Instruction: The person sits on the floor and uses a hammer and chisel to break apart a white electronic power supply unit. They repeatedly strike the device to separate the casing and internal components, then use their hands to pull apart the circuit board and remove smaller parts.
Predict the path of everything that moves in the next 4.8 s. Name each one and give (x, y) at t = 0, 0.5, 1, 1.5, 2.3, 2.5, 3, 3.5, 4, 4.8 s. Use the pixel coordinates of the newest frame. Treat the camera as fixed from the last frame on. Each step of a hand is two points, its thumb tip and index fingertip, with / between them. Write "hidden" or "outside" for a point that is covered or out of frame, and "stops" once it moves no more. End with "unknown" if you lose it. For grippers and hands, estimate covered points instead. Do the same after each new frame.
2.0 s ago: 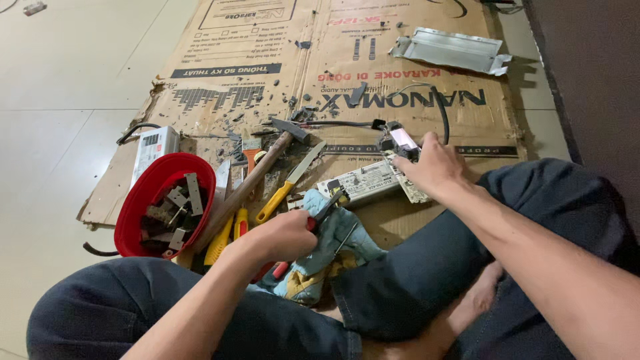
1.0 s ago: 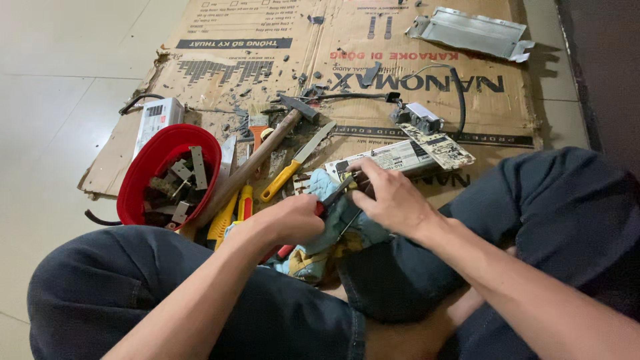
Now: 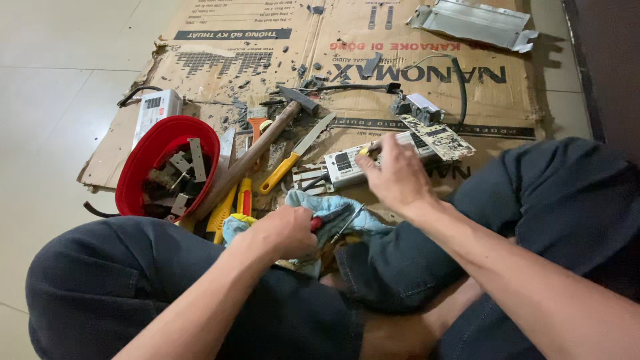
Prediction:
small yellow transformer: (368, 152) (335, 172) (342, 185) (317, 174) (312, 169) (359, 157) (366, 156) (364, 162) (357, 149) (354, 157)
right hand: (355, 157)/(373, 153) (322, 176)/(337, 170) (333, 185)/(355, 169) (310, 174)/(321, 178) (303, 173)/(318, 168) (346, 170)/(359, 160) (365, 170)/(369, 153) (359, 177)/(367, 155) (364, 157)/(364, 142) (350, 168)/(360, 152)

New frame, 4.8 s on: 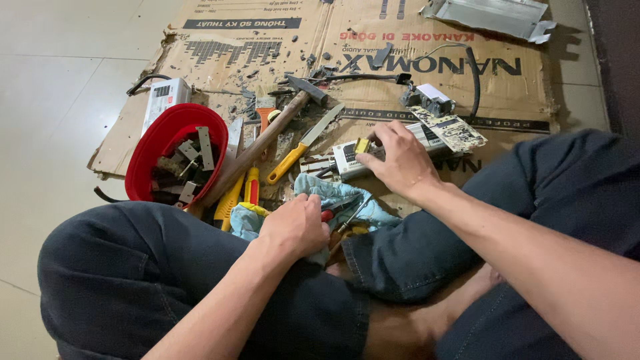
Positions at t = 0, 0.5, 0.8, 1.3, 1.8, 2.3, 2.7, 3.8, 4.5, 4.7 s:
red-handled pliers: (326, 215) (327, 215) (327, 215) (327, 214) (329, 212) (336, 220) (274, 160) (308, 158) stops
light blue rag: (335, 198) (335, 198) (335, 198) (335, 198) (335, 198) (335, 198) (311, 194) (311, 204) (341, 198) (341, 198)
amber-handled chisel screwdriver: (342, 229) (342, 229) (342, 229) (342, 229) (342, 229) (342, 229) (342, 229) (347, 225) (382, 111) (372, 122)
wooden-handled hammer: (259, 145) (259, 145) (259, 145) (259, 145) (259, 145) (259, 145) (259, 145) (259, 145) (282, 143) (297, 152)
left hand: (325, 228)/(312, 215) (324, 227)/(313, 214) (325, 228)/(312, 213) (325, 228)/(311, 215) (327, 226)/(314, 213) (338, 229)/(326, 222) (288, 164)/(286, 173) (313, 186)/(306, 182) (296, 162)/(284, 175) (313, 150)/(312, 174)
right hand: (358, 158)/(369, 142) (360, 156)/(370, 145) (355, 167)/(363, 151) (370, 161)/(374, 139) (375, 158)/(381, 129) (360, 175)/(356, 174) (350, 196)/(348, 181) (340, 247)/(362, 210) (365, 154)/(385, 150) (373, 161)/(391, 154)

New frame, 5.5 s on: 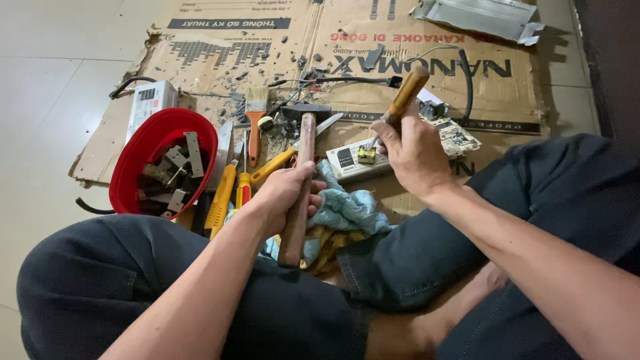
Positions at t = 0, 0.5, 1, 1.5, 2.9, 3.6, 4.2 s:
amber-handled chisel screwdriver: (399, 104) (390, 107) (380, 108) (371, 116) (372, 116) (381, 121) (348, 157)
wooden-handled hammer: (303, 172) (304, 172) (304, 169) (288, 125) (299, 217) (247, 161) (283, 169)
left hand: (312, 164)/(313, 177) (310, 163)/(313, 175) (315, 165)/(316, 175) (306, 142)/(296, 181) (326, 221)/(300, 245) (281, 155)/(278, 189) (364, 169)/(358, 184)
right hand: (375, 120)/(385, 129) (360, 123)/(379, 123) (358, 130)/(377, 123) (352, 140)/(375, 129) (357, 140)/(368, 122) (353, 146)/(377, 138) (345, 168)/(363, 157)

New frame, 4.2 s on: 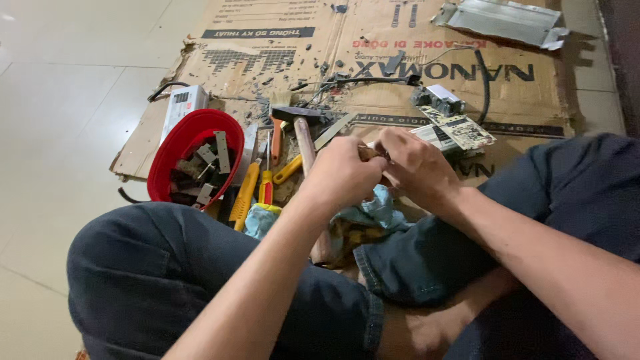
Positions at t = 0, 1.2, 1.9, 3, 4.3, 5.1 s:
amber-handled chisel screwdriver: (368, 153) (369, 172) hidden hidden (415, 104) (400, 105)
left hand: (383, 163)/(377, 178) (365, 179)/(372, 177) (364, 167)/(370, 171) (385, 130)/(380, 136) (331, 185)/(301, 185) (330, 171)/(310, 168)
right hand: (365, 166)/(383, 156) (387, 165)/(394, 152) (385, 164)/(393, 153) (382, 165)/(384, 148) (392, 132)/(398, 137) (380, 137)/(391, 143)

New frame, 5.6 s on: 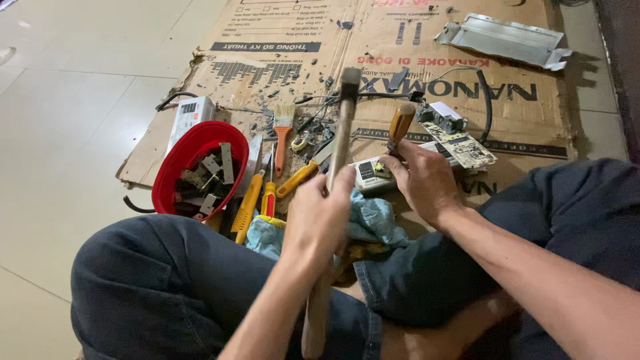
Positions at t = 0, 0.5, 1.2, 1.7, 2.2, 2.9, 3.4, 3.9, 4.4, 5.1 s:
amber-handled chisel screwdriver: (399, 129) (398, 122) (388, 130) (385, 133) (385, 132) (389, 133) (375, 153) (358, 157) (368, 177) (332, 161)
wooden-handled hammer: (333, 180) (357, 190) (350, 160) (350, 145) (339, 101) (300, 108) (313, 191) (326, 172) stops
left hand: (346, 167)/(350, 201) (358, 190)/(350, 234) (362, 194)/(343, 203) (346, 178)/(339, 194) (347, 143)/(323, 162) (311, 131)/(304, 136) (368, 122)/(348, 151) (370, 159)/(369, 156) (366, 177)/(353, 191) (333, 167)/(332, 180)
right hand: (378, 152)/(384, 155) (381, 157)/(389, 156) (376, 161)/(382, 158) (378, 161)/(381, 157) (378, 161)/(384, 158) (379, 161)/(384, 160) (372, 165)/(380, 164) (376, 180)/(391, 155) (384, 174)/(388, 160) (377, 173)/(395, 164)

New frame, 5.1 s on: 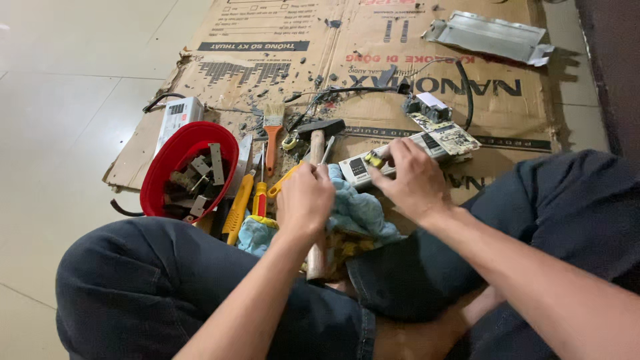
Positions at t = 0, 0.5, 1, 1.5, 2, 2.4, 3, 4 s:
small yellow transformer: (374, 160) (357, 185) (352, 194) (351, 189) (349, 184) (361, 184) (353, 190) (352, 188)
left hand: (324, 166)/(323, 179) (345, 188)/(342, 183) (343, 192)/(342, 193) (342, 190)/(335, 196) (347, 182)/(348, 202) (359, 183)/(352, 187) (347, 184)/(346, 195) (344, 188)/(342, 180)
right hand: (368, 172)/(386, 162) (354, 192)/(366, 186) (356, 203)/(364, 196) (356, 199)/(361, 197) (347, 191)/(353, 181) (360, 194)/(356, 179) (355, 190)/(354, 185) (356, 190)/(355, 185)

